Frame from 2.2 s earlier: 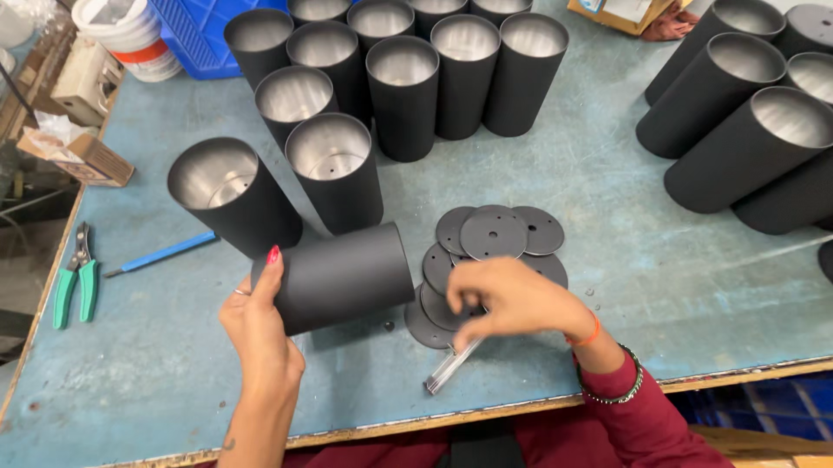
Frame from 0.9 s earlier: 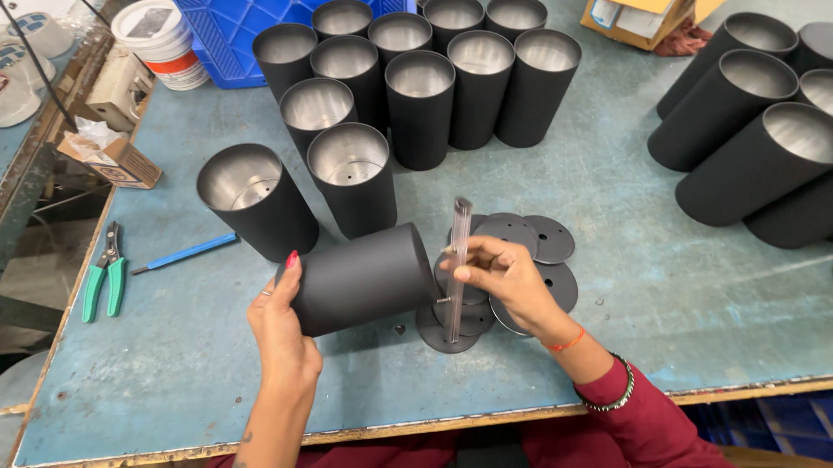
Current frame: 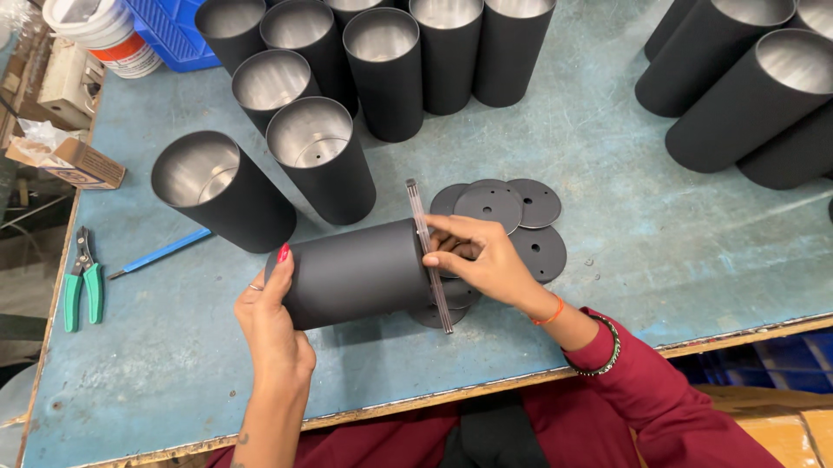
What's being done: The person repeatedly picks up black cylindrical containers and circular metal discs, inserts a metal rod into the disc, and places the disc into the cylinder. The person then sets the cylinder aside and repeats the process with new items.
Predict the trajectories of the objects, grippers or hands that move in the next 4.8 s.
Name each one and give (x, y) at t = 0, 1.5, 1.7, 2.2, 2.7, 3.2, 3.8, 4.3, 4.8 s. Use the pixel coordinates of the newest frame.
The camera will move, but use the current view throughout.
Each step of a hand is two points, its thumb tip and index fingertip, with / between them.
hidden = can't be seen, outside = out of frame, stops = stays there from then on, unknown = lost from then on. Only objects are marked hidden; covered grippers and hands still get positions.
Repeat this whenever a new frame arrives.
black metal cylinder: (351, 274) (339, 269) (339, 269) (412, 113) (383, 125) stops
black metal cylinder: (747, 103) (747, 103) (747, 103) (747, 103) (747, 103) (774, 92) (435, 195) (372, 249) (366, 253)
clear bar tool with two metal pins: (429, 256) (420, 266) (468, 228) (549, 130) (502, 152) (517, 171) (482, 123) (469, 227) (441, 247)
left hand: (286, 255)/(295, 254) (261, 262)/(274, 257) (275, 257)/(281, 257) (466, 147)/(437, 145) (499, 80)/outside (767, 137)/(792, 115) (360, 158)/(369, 164) (301, 234)/(316, 237) (295, 238)/(313, 236)
right hand: (429, 260)/(416, 218) (427, 289)/(410, 254) (472, 218)/(470, 190) (543, 143)/(552, 115) (502, 183)/(518, 133) (495, 180)/(495, 143) (496, 203)/(503, 166) (473, 220)/(460, 207) (441, 235)/(431, 208)

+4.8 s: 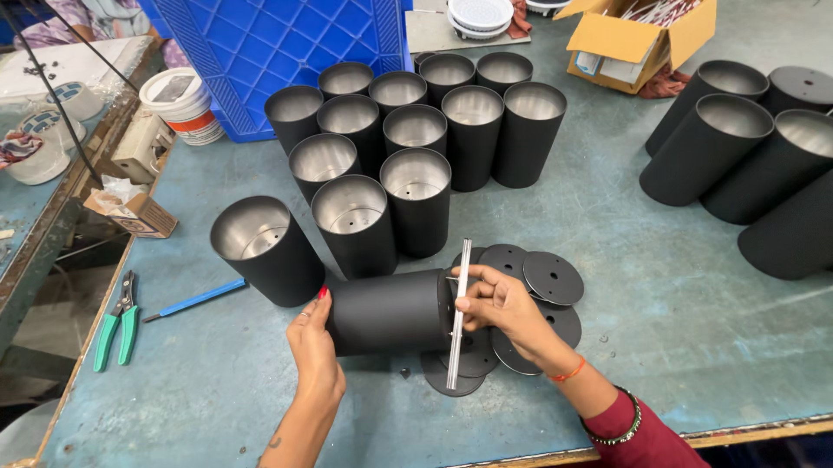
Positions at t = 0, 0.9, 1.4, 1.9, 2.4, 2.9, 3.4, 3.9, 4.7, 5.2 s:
black metal cylinder: (387, 313) (380, 329) (376, 331) (374, 331) (370, 328) (345, 333) (357, 341) (392, 345) (462, 190) (468, 190)
black metal cylinder: (794, 227) (794, 227) (794, 227) (794, 227) (794, 227) (794, 227) (794, 227) (794, 227) (794, 227) (827, 228)
clear bar tool with two metal pins: (459, 313) (440, 333) (449, 330) (444, 323) (458, 345) (452, 333) (433, 348) (419, 359) (391, 382) (391, 382)
black disc with holes: (445, 307) (443, 310) (442, 312) (443, 309) (445, 317) (448, 346) (439, 344) (445, 350) (454, 361) (454, 361)
left hand: (325, 294)/(340, 294) (307, 318)/(325, 317) (305, 319)/(323, 322) (300, 321)/(319, 322) (298, 321)/(315, 321) (276, 322)/(298, 326) (407, 359)/(396, 345) (412, 393)/(398, 363) (402, 372)/(401, 349) (415, 371)/(415, 352)
right hand: (461, 302)/(451, 276) (454, 338)/(433, 303) (454, 318)/(443, 273) (462, 322)/(466, 333) (461, 336)/(454, 329) (469, 328)/(448, 321) (419, 397)/(418, 299) (414, 365)/(441, 262) (449, 207)/(501, 137) (768, 202)/outside

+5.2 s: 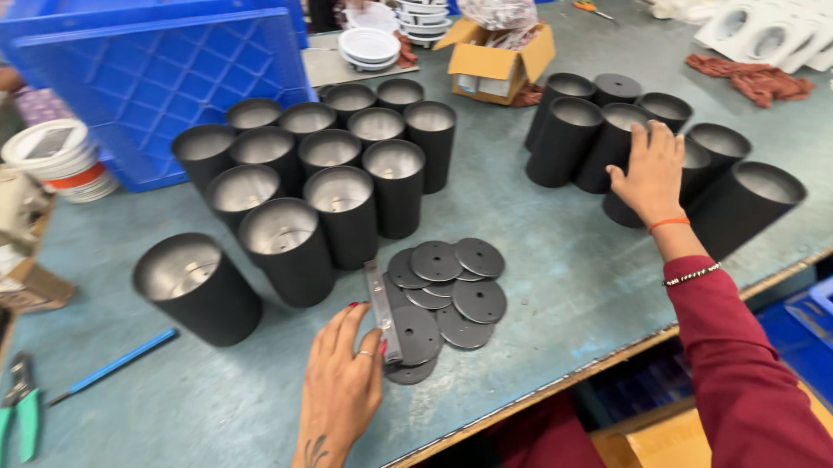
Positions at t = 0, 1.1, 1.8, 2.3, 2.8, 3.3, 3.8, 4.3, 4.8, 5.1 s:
black metal cylinder: (651, 185) (301, 336) (281, 339) (256, 357) (315, 346) (308, 352) (310, 355) (309, 353) (313, 357) (315, 358)
clear bar tool with two metal pins: (383, 312) (383, 312) (364, 324) (410, 238) (431, 296) (403, 325) (388, 330) (391, 332) (395, 325) (402, 341)
left hand: (380, 349)/(376, 333) (357, 344)/(324, 318) (362, 324)/(340, 330) (198, 339)/(207, 339) (255, 325)/(263, 328) (252, 329)/(261, 330) (255, 329)/(265, 332) (254, 330)/(265, 334) (259, 329)/(268, 331) (261, 328)/(270, 330)
right hand: (609, 170)/(636, 126) (366, 336)/(359, 325) (387, 316)/(360, 311) (417, 244)/(408, 229) (436, 292)/(417, 263) (409, 313)/(392, 287) (393, 325)/(382, 289) (419, 332)/(406, 329) (404, 344)/(390, 291) (417, 340)/(407, 348)

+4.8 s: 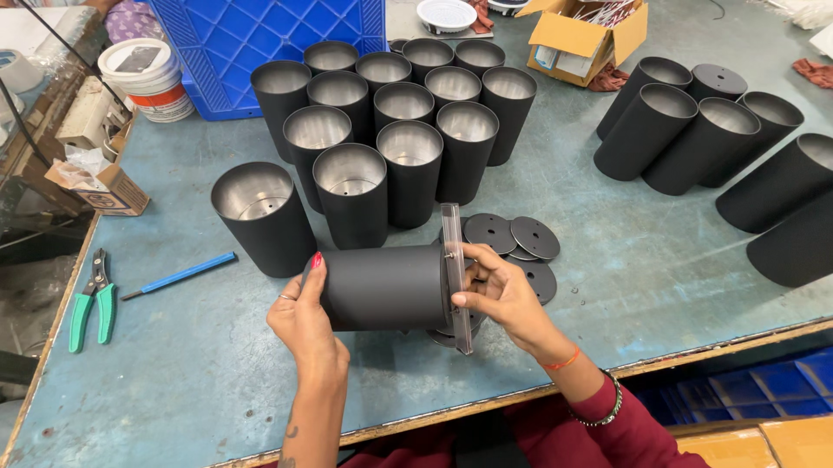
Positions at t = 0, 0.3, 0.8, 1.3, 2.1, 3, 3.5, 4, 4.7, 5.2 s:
black metal cylinder: (381, 289) (384, 290) (381, 286) (385, 281) (382, 283) (385, 288) (384, 287) (387, 289) (365, 280) (408, 274)
clear bar tool with two metal pins: (457, 278) (461, 295) (456, 286) (468, 285) (523, 245) (487, 293) (490, 292) (486, 274) (506, 264) (466, 308)
black disc with holes: (443, 283) (444, 283) (446, 282) hidden hidden hidden hidden hidden (484, 259) (477, 258)
left hand: (319, 261)/(326, 265) (321, 261)/(328, 264) (320, 261)/(327, 265) (325, 261)/(332, 270) (323, 262)/(331, 267) (329, 264)/(336, 268) (326, 262)/(333, 265) (330, 262)/(338, 267) (336, 256)/(326, 261) (431, 319)/(435, 298)
right hand: (455, 302)/(447, 249) (467, 301)/(459, 306) (457, 288)/(447, 252) (479, 294)/(458, 292) (493, 262)/(489, 243) (460, 296)/(447, 275) (462, 290)/(446, 273) (452, 324)/(455, 261) (485, 287)/(497, 221) (452, 299)/(439, 291)

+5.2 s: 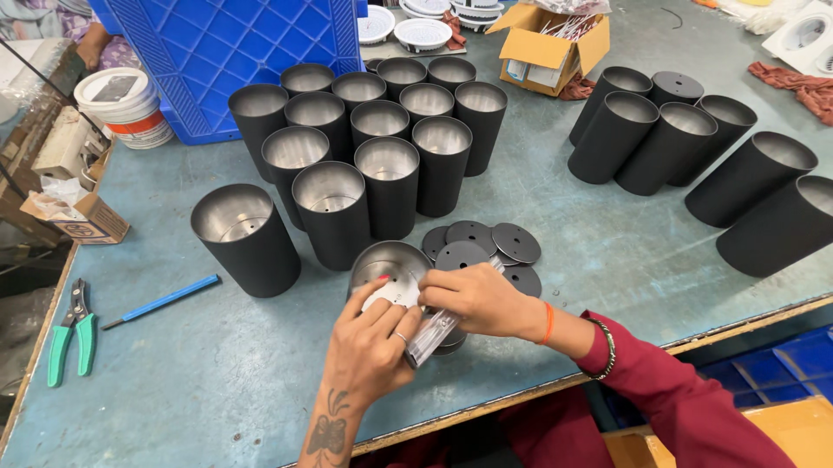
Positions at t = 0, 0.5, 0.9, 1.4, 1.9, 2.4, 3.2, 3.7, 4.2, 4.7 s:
black metal cylinder: (391, 286) (507, 166) (499, 159) stops
black metal cylinder: (612, 138) (612, 138) (612, 138) (614, 140) (564, 194) (329, 300) (315, 311) (375, 319) (374, 320) (368, 322)
clear bar tool with two metal pins: (449, 316) (546, 205) (531, 165) (616, 137) (605, 192) (421, 274) (555, 296) (556, 311) (469, 330) (462, 332)
left hand: (415, 329)/(417, 308) (380, 297)/(377, 273) (388, 300)/(390, 280) (393, 304)/(395, 286) (407, 304)/(400, 272) (383, 310)/(368, 287) (358, 284)/(342, 303) (319, 281)/(328, 296) (313, 282)/(324, 297) (310, 284)/(321, 298)
right hand: (436, 308)/(422, 301) (540, 203)/(532, 188) (509, 173)/(509, 143) (613, 152)/(622, 136) (607, 202)/(596, 181) (407, 284)/(392, 275) (559, 314)/(564, 291) (559, 318)/(546, 292) (471, 336)/(471, 310) (461, 337)/(462, 305)

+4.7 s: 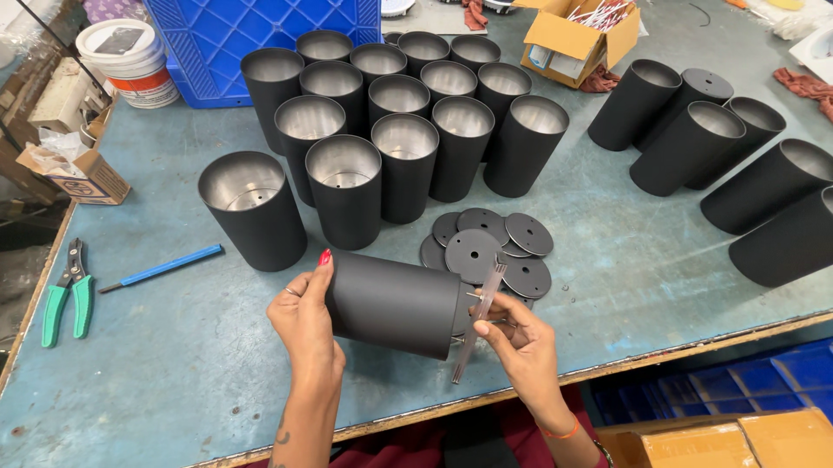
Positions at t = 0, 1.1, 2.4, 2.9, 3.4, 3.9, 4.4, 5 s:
black metal cylinder: (392, 306) (391, 307) (387, 301) (383, 297) (374, 279) (343, 294) (340, 274) (236, 263)
clear bar tool with two metal pins: (478, 321) (467, 316) (461, 310) (467, 305) (475, 249) (515, 264) (486, 302) (525, 318)
black disc with holes: (461, 316) (459, 320) hidden (455, 301) (465, 260) (493, 277) stops
left hand: (327, 261)/(336, 276) (324, 263)/(336, 278) (316, 263)/(326, 276) (311, 263)/(325, 275) (302, 264)/(318, 273) (373, 266)/(355, 274) (386, 305)/(378, 278) (276, 294)/(267, 265)
right hand: (478, 326)/(480, 293) (464, 330)/(470, 292) (466, 321)/(465, 293) (478, 310)/(471, 294) (479, 279)/(472, 253) (487, 272)/(496, 240) (487, 308)/(470, 277) (505, 310)/(494, 291)

